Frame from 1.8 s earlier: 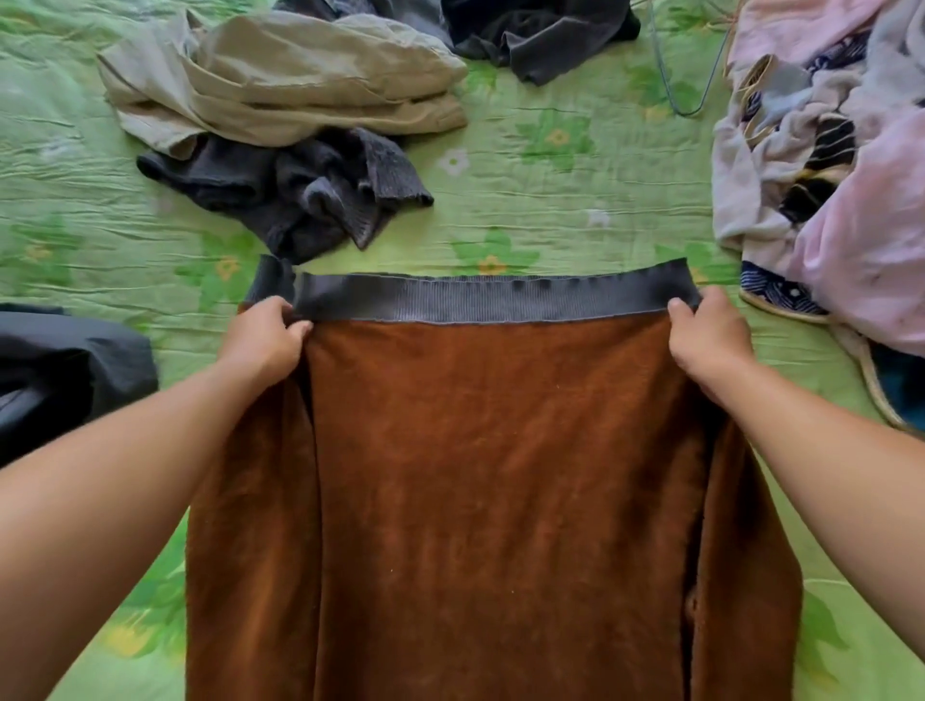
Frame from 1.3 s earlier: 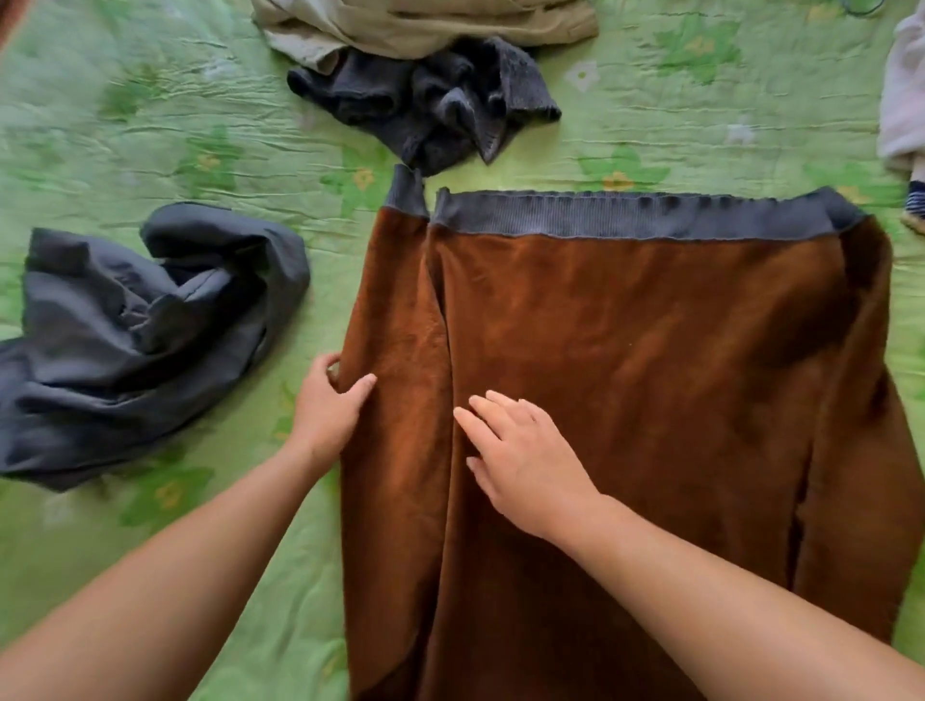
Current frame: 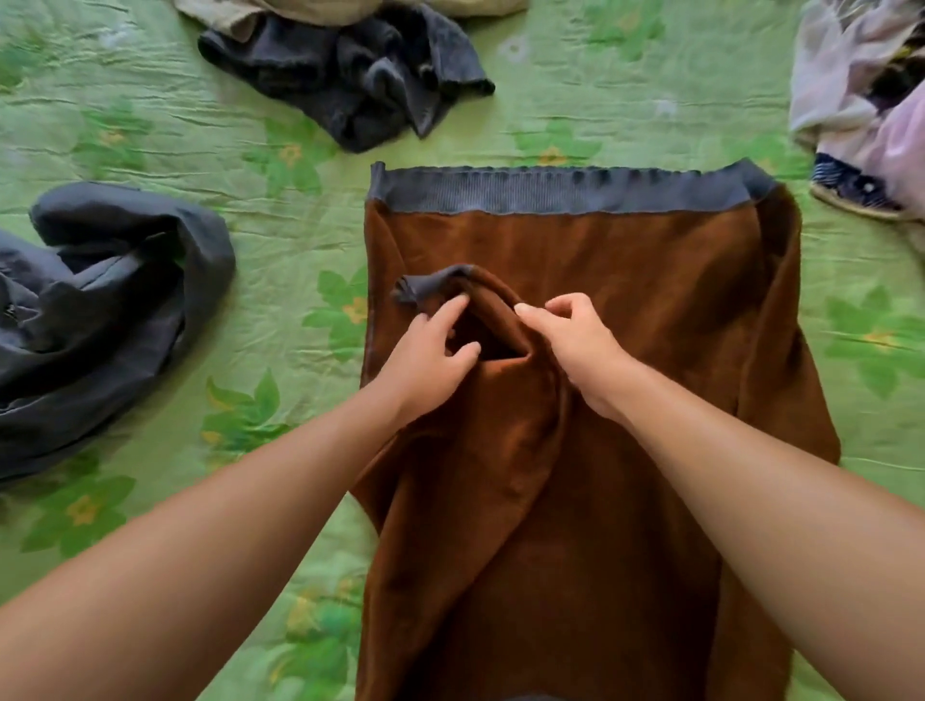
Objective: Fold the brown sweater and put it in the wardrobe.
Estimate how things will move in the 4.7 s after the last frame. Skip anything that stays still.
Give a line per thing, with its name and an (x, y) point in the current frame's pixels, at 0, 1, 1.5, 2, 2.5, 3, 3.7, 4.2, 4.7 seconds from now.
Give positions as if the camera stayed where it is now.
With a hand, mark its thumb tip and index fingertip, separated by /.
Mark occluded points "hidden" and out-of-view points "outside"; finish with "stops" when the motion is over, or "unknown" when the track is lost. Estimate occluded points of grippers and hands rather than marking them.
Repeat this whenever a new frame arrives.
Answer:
brown sweater with gray trim: (578, 477) (581, 457) (565, 464) (562, 441) (552, 442) (568, 477) (581, 493) (581, 460) (627, 428)
left hand: (474, 343)/(464, 295) (384, 362)/(382, 375) (332, 390)/(323, 372) (426, 279)/(433, 254) (423, 267)/(419, 252) (407, 422)/(398, 365) (682, 635)/(687, 569) (771, 424)/(762, 365) (852, 281)/(867, 259)
right hand: (521, 305)/(536, 307) (551, 257)/(580, 245) (539, 247)/(536, 245) (545, 244)/(535, 208) (546, 248)/(535, 209) (524, 421)/(541, 388) (763, 596)/(786, 541) (793, 349)/(805, 332) (882, 262)/(865, 254)

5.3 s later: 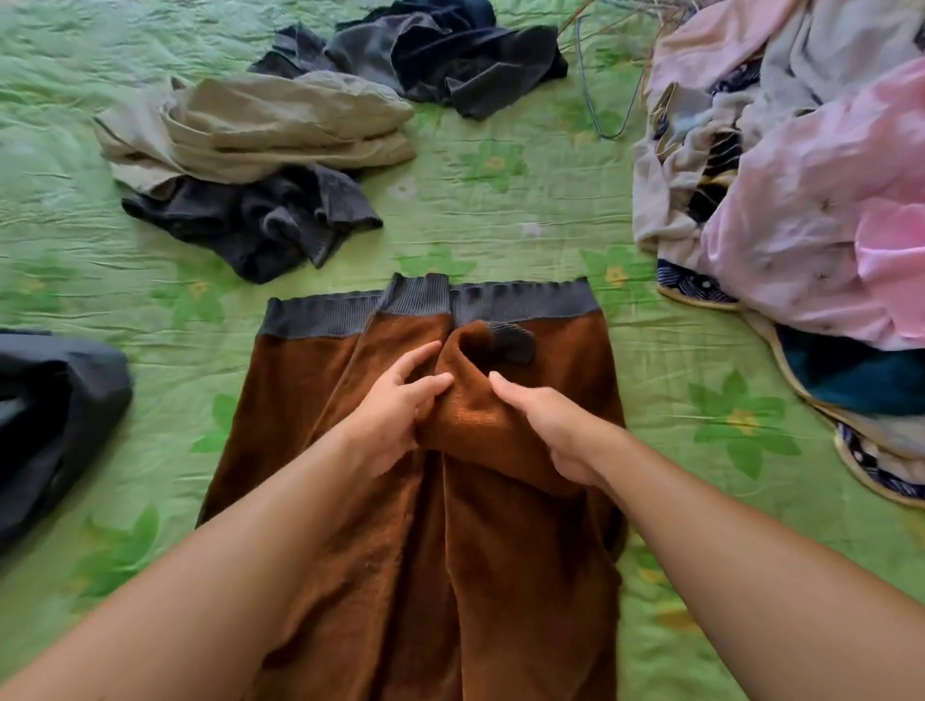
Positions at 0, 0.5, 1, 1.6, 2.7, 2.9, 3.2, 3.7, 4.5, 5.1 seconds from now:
brown sweater with gray trim: (426, 535) (422, 528) (425, 562) (435, 588) (451, 567) (451, 567) (451, 567) (441, 570) (446, 494) (441, 498)
left hand: (452, 383)/(452, 349) (440, 401)/(432, 366) (497, 597)/(465, 571) outside (370, 600)/(360, 522) (368, 635)/(357, 554) outside outside (251, 485)/(254, 481) (253, 614)/(264, 605)
right hand: (480, 379)/(476, 411) (497, 407)/(515, 399) (591, 572)/(581, 556) (675, 631)/(677, 617) (487, 595)/(492, 507) (487, 616)/(502, 531) outside/(558, 685) outside (610, 488)/(623, 499) (611, 603)/(613, 597)

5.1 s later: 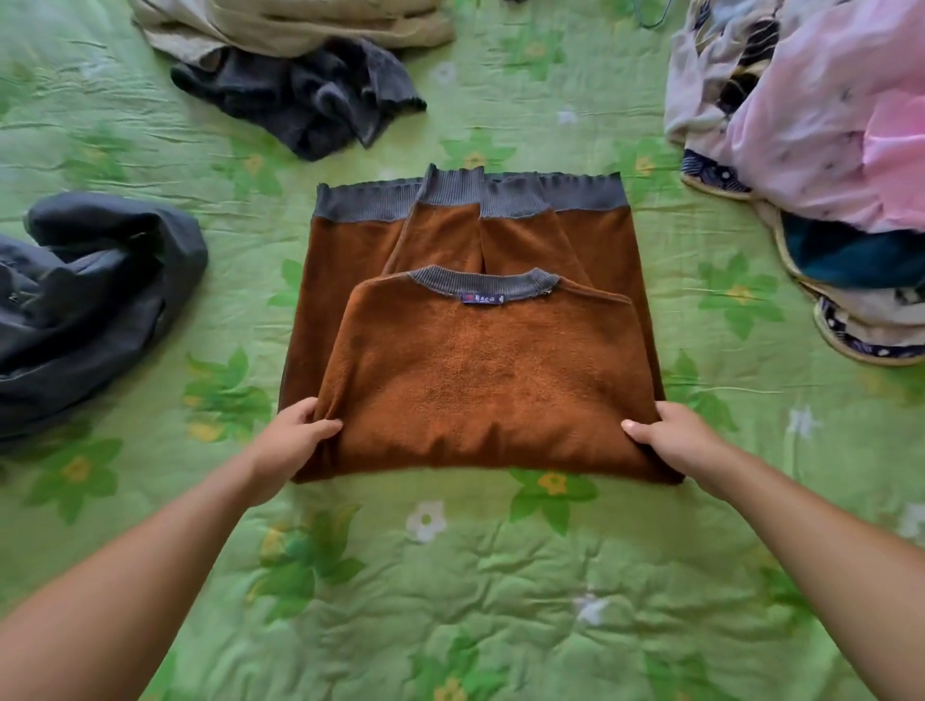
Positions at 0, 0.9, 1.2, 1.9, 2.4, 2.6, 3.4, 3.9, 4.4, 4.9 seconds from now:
brown sweater with gray trim: (480, 354) (481, 484) (481, 485) (464, 423) (464, 423) (452, 430) (512, 439) (573, 422) (585, 423) (448, 443)
left hand: (337, 423)/(346, 417) (349, 468)/(340, 462) (339, 425)/(344, 414) (391, 418)/(375, 371) (347, 482)/(325, 431) (333, 500)/(277, 453) (457, 527)/(432, 498) (720, 504)/(666, 479) (567, 528)/(509, 498) (328, 376)/(288, 350)
right hand: (619, 422)/(621, 421) (608, 457)/(618, 464) (610, 418)/(611, 414) (499, 400)/(515, 346) (472, 459)/(482, 396) (449, 437)/(414, 376) (447, 355)/(431, 347) (656, 377)/(616, 361) (594, 352)/(607, 349) (543, 464)/(552, 475)

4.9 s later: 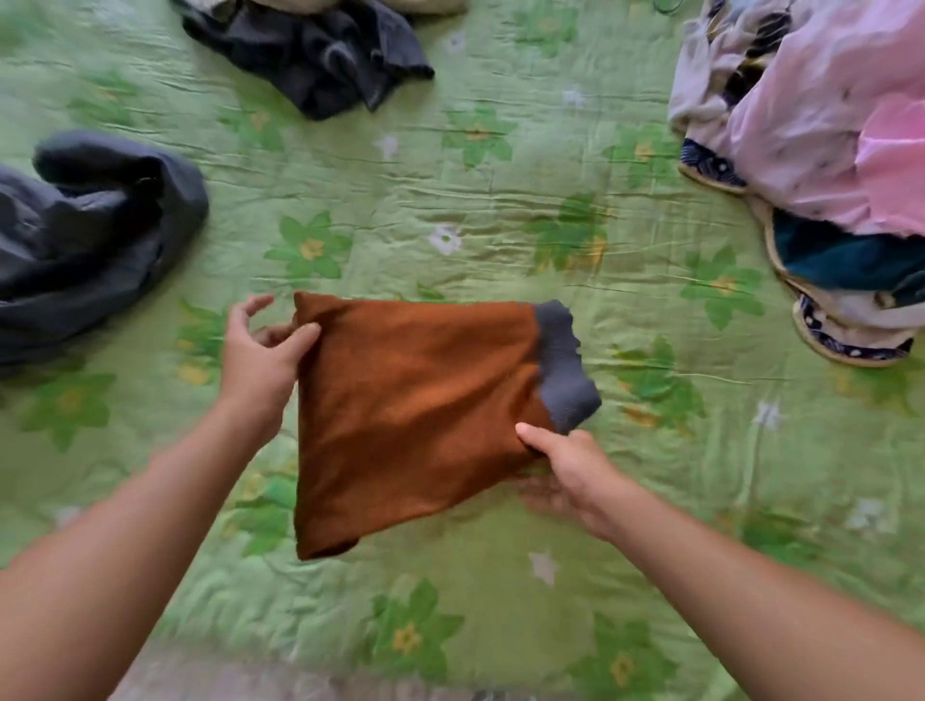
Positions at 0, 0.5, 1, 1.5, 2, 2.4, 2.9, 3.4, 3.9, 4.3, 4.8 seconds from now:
brown sweater with gray trim: (426, 405) (415, 385) (415, 385) (423, 384) (397, 411) (250, 524) hidden hidden hidden hidden hidden
left hand: (314, 328)/(277, 300) (363, 374)/(349, 318) (360, 379)/(358, 331) (348, 394)/(336, 341) (309, 412)/(313, 348) (85, 594)/(79, 453) unknown
right hand: (514, 430)/(522, 443) (437, 388)/(455, 338) (446, 389)/(461, 339) (494, 385)/(528, 352) (502, 406)/(491, 364) (430, 426)/(372, 386) unknown

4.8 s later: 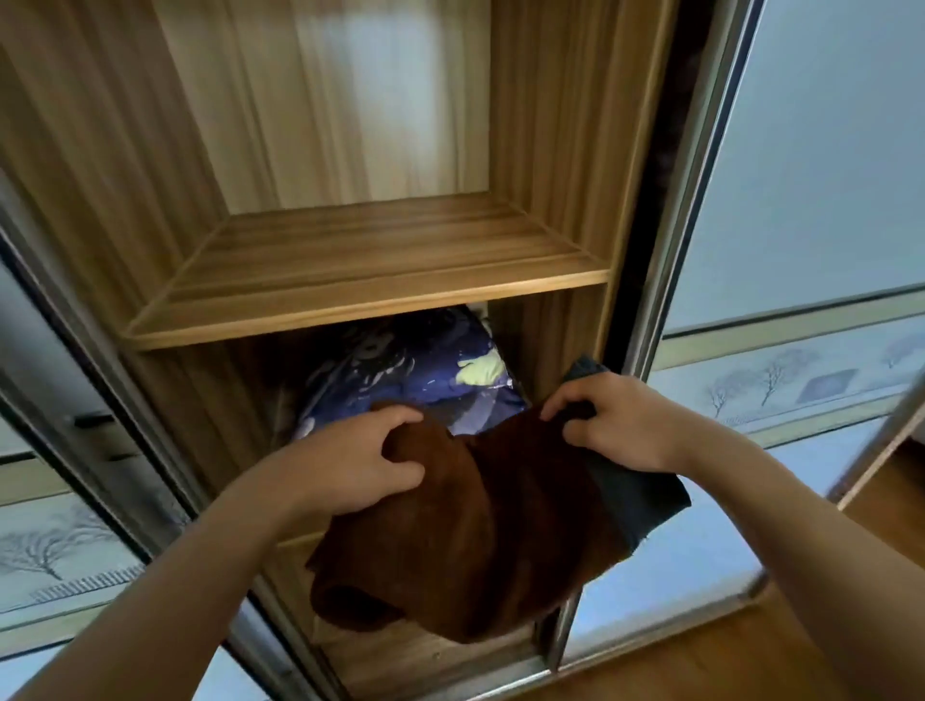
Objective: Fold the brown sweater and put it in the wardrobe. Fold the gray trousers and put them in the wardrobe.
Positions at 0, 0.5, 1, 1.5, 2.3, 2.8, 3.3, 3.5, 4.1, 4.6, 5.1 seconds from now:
brown sweater with gray trim: (484, 520) (409, 441) (345, 258) (336, 242) (302, 201) (302, 190) (297, 189) (297, 189) (297, 189) hidden hidden
left hand: (425, 466)/(431, 409) (303, 342)/(310, 282) (230, 224)/(227, 188) (243, 226)/(232, 191) (304, 236)/(262, 206) (306, 228)/(265, 201) (327, 234)/(314, 219) (380, 243)/(374, 237) (576, 367)/(570, 350) (900, 660)/(917, 629) outside
right hand: (562, 430)/(536, 418) (521, 293)/(492, 293) (467, 212)/(443, 194) (411, 224)/(410, 197) (319, 235)/(328, 208) (318, 228)/(328, 201) (375, 238)/(384, 236) (433, 251)/(440, 255) (675, 457)/(713, 440) outside outside

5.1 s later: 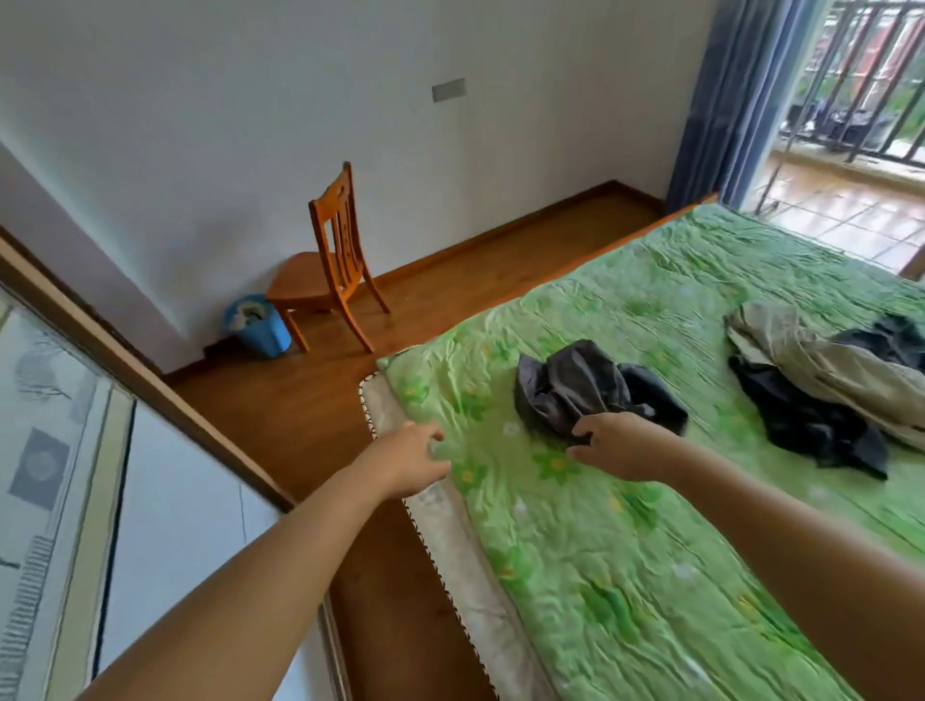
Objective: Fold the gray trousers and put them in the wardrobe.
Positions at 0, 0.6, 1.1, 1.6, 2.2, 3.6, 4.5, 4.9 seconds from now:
gray trousers: (596, 390) (596, 390) (596, 390) (593, 410) (599, 420) (682, 285) (687, 234) (827, 149)
left hand: (449, 463)/(442, 433) (529, 387)/(535, 374) (532, 385)/(537, 377) (539, 379)/(538, 354) (553, 437)/(562, 433) (621, 152)/(612, 140) outside outside
right hand: (566, 452)/(574, 435) (607, 413)/(623, 413) (597, 400)/(608, 403) (577, 391)/(592, 386) (591, 405)/(604, 370) (835, 298)/(866, 367) (838, 312)/(852, 268) outside

